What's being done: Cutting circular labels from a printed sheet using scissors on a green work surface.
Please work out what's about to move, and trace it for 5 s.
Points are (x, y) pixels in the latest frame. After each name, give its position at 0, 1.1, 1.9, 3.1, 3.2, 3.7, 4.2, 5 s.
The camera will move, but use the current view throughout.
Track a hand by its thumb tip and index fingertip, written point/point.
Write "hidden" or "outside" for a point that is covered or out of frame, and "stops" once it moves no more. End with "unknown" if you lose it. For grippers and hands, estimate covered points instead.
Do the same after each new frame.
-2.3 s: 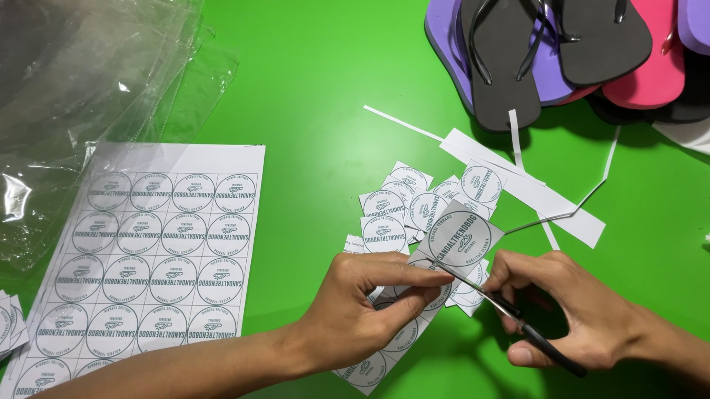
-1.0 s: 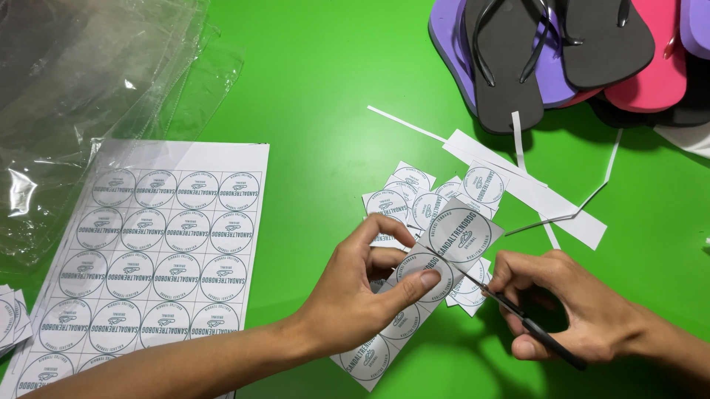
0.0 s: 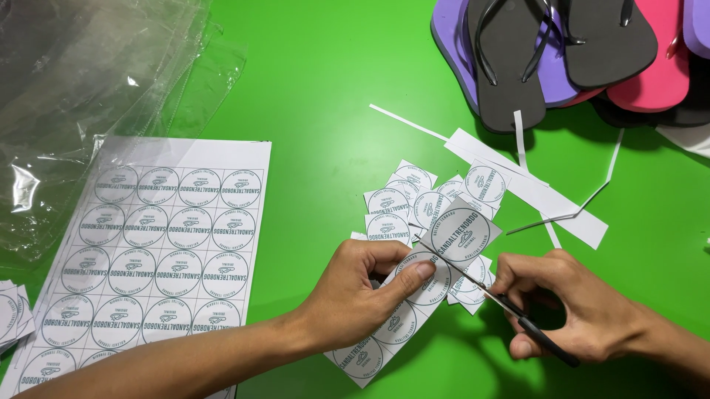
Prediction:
black-handled scissors: (508, 308) (506, 306) (504, 303) (494, 284) (510, 259) (519, 277) (501, 311) (501, 314)
paper strip of circular labels: (413, 288) (410, 288) (408, 288) (403, 340) (412, 314) (397, 246) (422, 279) (423, 284)
left hand: (431, 266)/(423, 292) (427, 261)/(410, 295) (426, 259)/(398, 295) (452, 303)/(430, 323) (447, 307)/(444, 311) (414, 242)/(425, 237) (440, 283)/(447, 294) (445, 284)/(449, 298)
right hand: (500, 352)/(505, 310) (502, 351)/(513, 312) (501, 348)/(511, 312) (468, 317)/(483, 281) (480, 299)/(506, 272) (535, 319)/(503, 277) (511, 367)/(495, 307) (511, 364)/(494, 310)

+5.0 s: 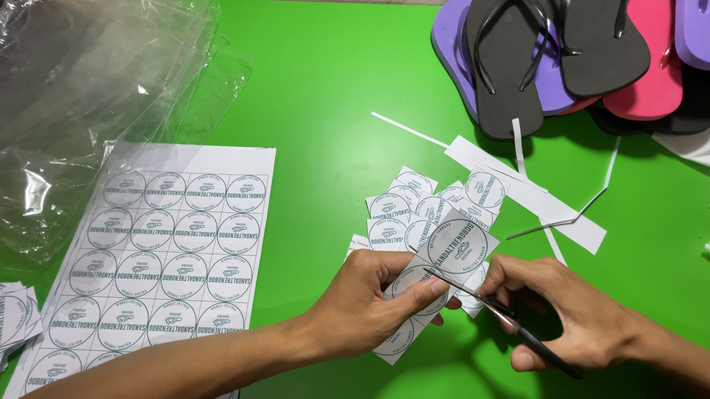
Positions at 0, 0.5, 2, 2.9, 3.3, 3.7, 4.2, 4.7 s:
left hand: (446, 286)/(450, 300) (447, 285)/(452, 301) (443, 288)/(452, 293) (441, 288)/(454, 288) (432, 271)/(442, 290) (428, 268)/(429, 295) (428, 267)/(425, 296) (424, 263)/(402, 299)
right hand: (511, 364)/(494, 313) (510, 365)/(493, 314) (494, 364)/(499, 316) stops

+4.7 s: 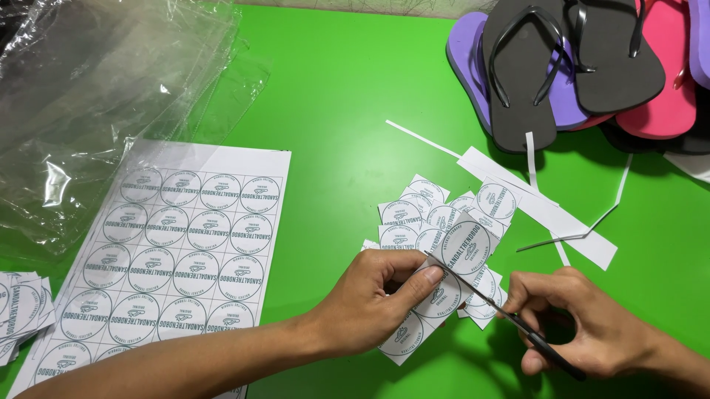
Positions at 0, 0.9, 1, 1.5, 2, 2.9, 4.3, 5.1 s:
black-handled scissors: (511, 318) (509, 318) (509, 316) (511, 311) (519, 301) (516, 327) (510, 331) (507, 327)
paper strip of circular labels: (435, 289) (421, 313) (421, 313) (425, 312) (445, 332) (445, 259) (455, 276) (453, 274)
left hand: (440, 270)/(418, 306) (440, 272)/(406, 304) (439, 271)/(408, 303) (442, 272)/(419, 307) (466, 320)/(463, 325) (452, 280)/(461, 285) (462, 293)/(461, 306) (462, 295)/(462, 307)
right hand: (511, 372)/(519, 329) (511, 370)/(521, 329) (511, 371)/(520, 328) (512, 365)/(517, 325) (488, 332)/(501, 296) (518, 371)/(495, 314) (519, 385)/(497, 325) (500, 379)/(501, 324)

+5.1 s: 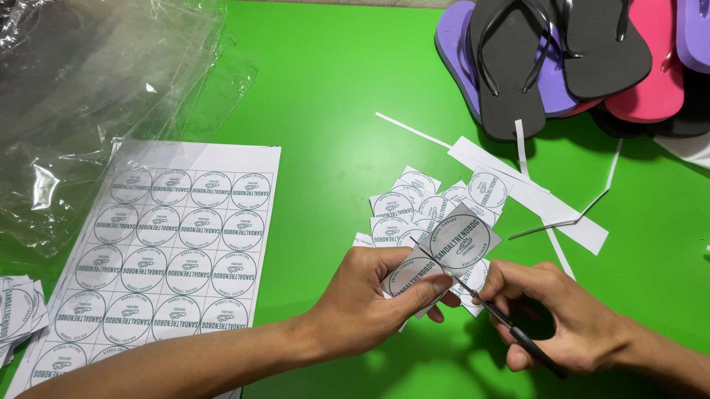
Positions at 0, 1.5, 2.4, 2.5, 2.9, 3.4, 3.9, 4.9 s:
black-handled scissors: (497, 314) (496, 311) (494, 309) (495, 309) (495, 308) (494, 308) (494, 308) (577, 181)
paper strip of circular labels: (440, 263) (439, 259) (435, 258) (433, 259) (435, 260) (432, 265) (421, 281) (392, 271)
left hand: (449, 283)/(450, 295) (434, 270)/(431, 292) (433, 269)/(436, 296) (432, 268)/(433, 297) (424, 257)/(427, 278) (422, 257)/(426, 278) (423, 256)/(419, 283) (381, 241)/(380, 268)
right hand: (491, 365)/(492, 312) (486, 356)/(497, 312) (489, 354)/(501, 316) (489, 359)/(501, 318) (491, 358)/(502, 315) (492, 359)/(501, 318) (491, 359)/(503, 316) (593, 212)/(588, 166)

